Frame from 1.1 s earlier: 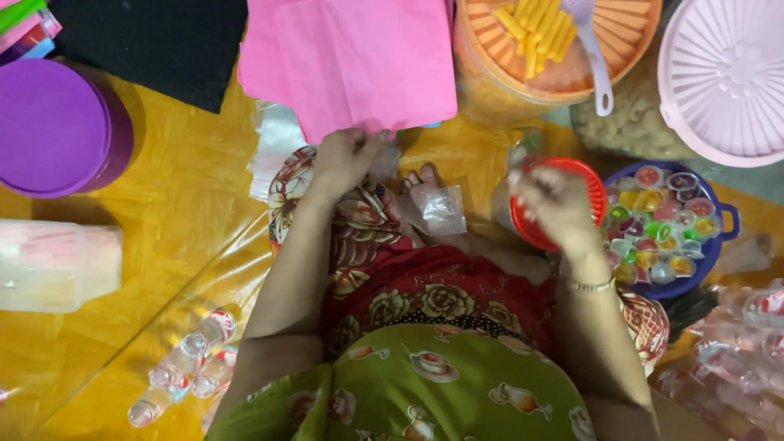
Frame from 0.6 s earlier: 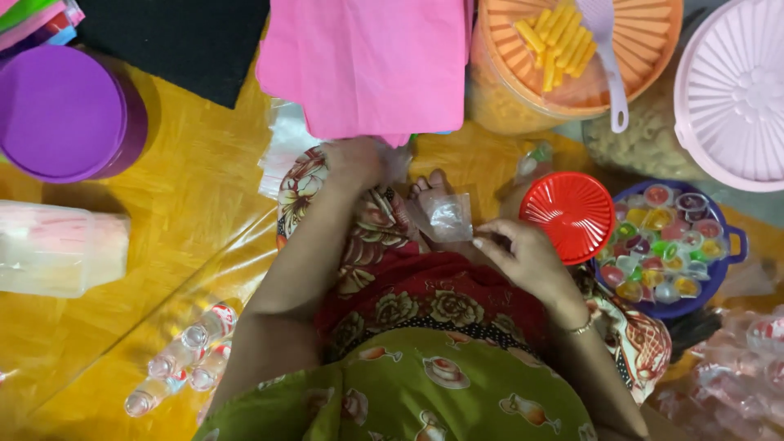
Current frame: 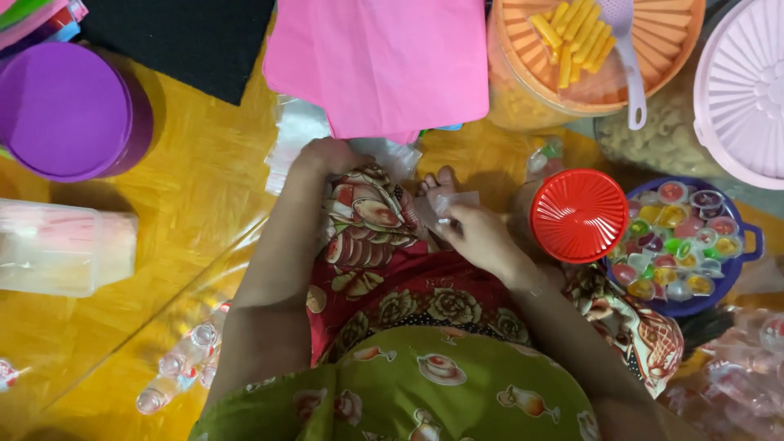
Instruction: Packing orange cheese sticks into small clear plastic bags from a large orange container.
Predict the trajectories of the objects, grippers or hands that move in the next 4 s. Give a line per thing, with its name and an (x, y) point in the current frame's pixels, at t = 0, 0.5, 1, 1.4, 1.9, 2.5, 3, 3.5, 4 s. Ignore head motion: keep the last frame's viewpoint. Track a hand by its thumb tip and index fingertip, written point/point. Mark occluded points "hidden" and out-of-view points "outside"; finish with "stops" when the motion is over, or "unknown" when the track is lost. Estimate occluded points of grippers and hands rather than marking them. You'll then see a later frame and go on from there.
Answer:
small clear plastic bag: (448, 209) (445, 211) (441, 213) (441, 194) (498, 201) (527, 213) (517, 197) (520, 210) (515, 206)
left hand: (376, 160)/(348, 153) (364, 152)/(348, 142) (362, 166)/(341, 142) (417, 178)/(408, 138) (490, 213)/(489, 200) (491, 241)/(488, 244) (543, 250)/(544, 171) (526, 248)/(524, 203) (542, 233)/(535, 192)
right hand: (437, 226)/(437, 219) (404, 174)/(399, 161) (415, 169)/(426, 169) (454, 149)/(456, 176) (533, 183)/(524, 169) (595, 199)/(602, 201) (528, 229)/(564, 234) (547, 226)/(553, 225) (559, 189)/(563, 186)

